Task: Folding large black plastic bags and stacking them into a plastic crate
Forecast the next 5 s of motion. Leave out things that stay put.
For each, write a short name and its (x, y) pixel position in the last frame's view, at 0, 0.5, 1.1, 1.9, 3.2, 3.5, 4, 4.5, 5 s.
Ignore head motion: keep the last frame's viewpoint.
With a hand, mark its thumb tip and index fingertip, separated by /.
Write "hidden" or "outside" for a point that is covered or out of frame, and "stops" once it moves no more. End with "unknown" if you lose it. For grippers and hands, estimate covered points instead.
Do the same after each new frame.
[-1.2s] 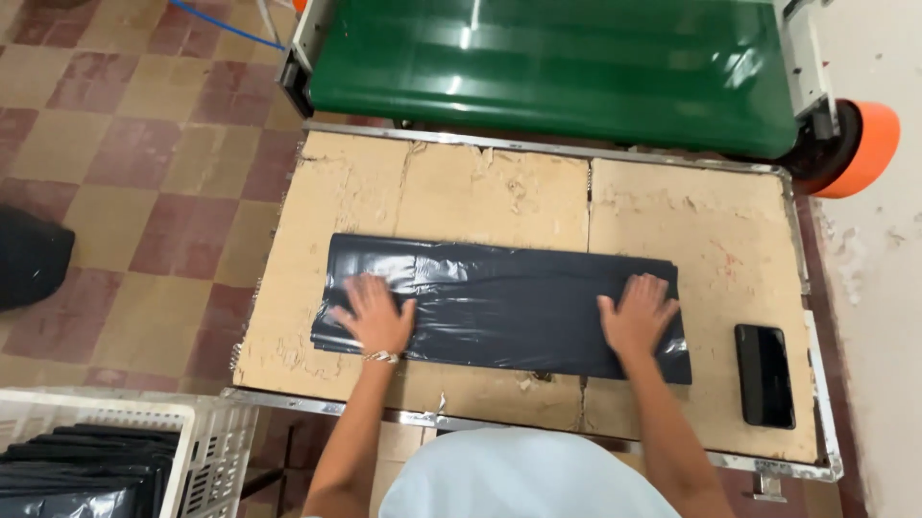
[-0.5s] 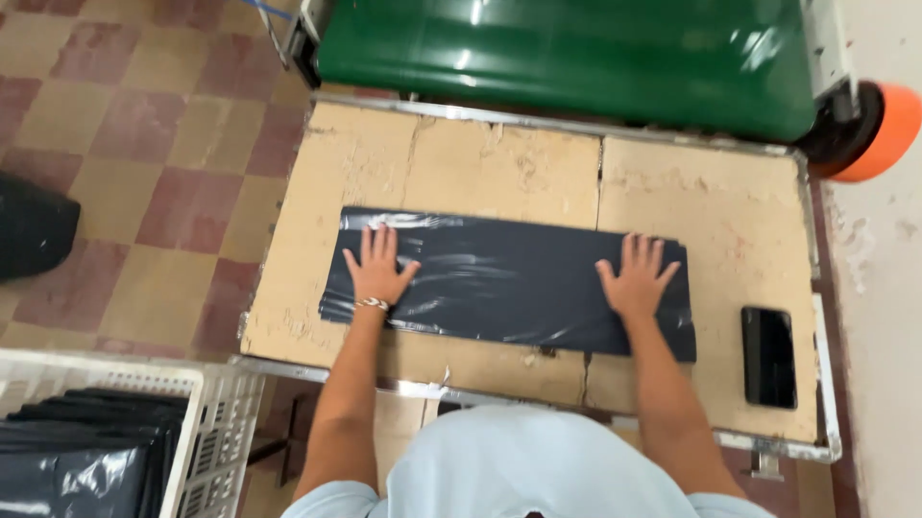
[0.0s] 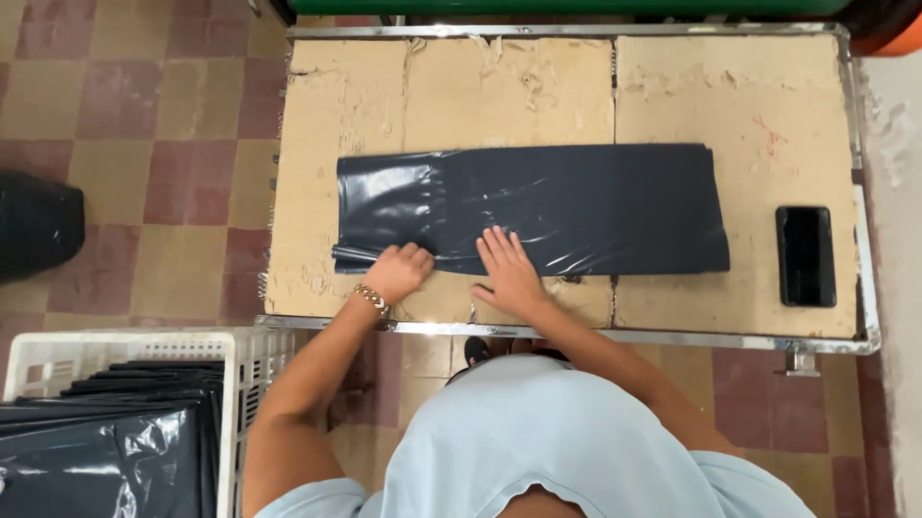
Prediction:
folded black plastic bag: (530, 210) (560, 274) (607, 239) (607, 250) (145, 446) (138, 452) (155, 454) (130, 458) (131, 450)
left hand: (427, 273)/(428, 263) (517, 239)/(523, 260) (523, 221)/(506, 227) (606, 236)/(594, 219) outside outside (54, 417)/outside (43, 418)/(13, 437) (40, 432)/outside
right hand: (474, 291)/(480, 240) (534, 321)/(529, 332) (588, 315)/(584, 310) (641, 263)/(647, 255) (110, 428)/(116, 413) (125, 421)/(126, 402) (148, 432)/(141, 407) (154, 431)/(135, 402) (383, 343)/(382, 324)

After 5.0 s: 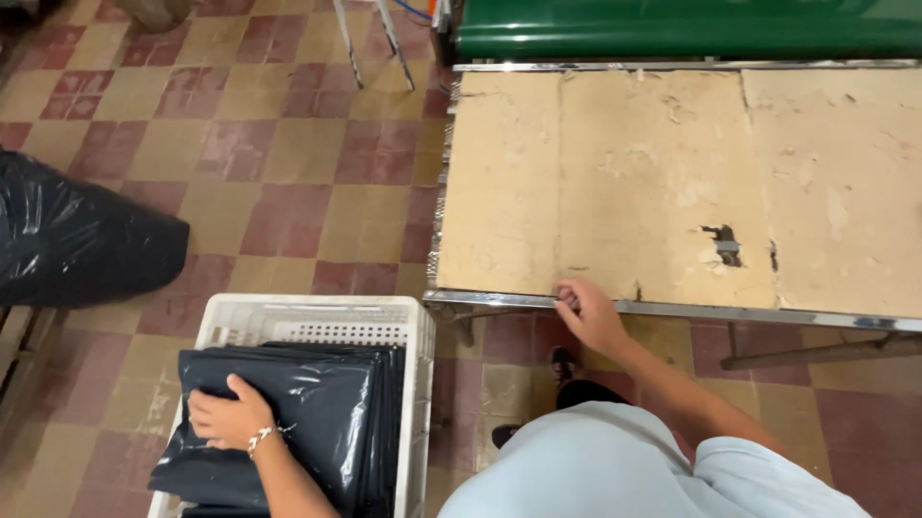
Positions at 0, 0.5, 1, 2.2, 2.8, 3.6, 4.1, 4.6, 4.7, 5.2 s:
folded black plastic bag: (274, 424) (367, 399) stops
left hand: (232, 377)/(193, 392) (416, 353)/(378, 340) (677, 281)/(661, 263) (612, 209)/(600, 194) stops
right hand: (558, 305)/(555, 288) (675, 247)/(675, 231) (810, 244)/(823, 229) stops

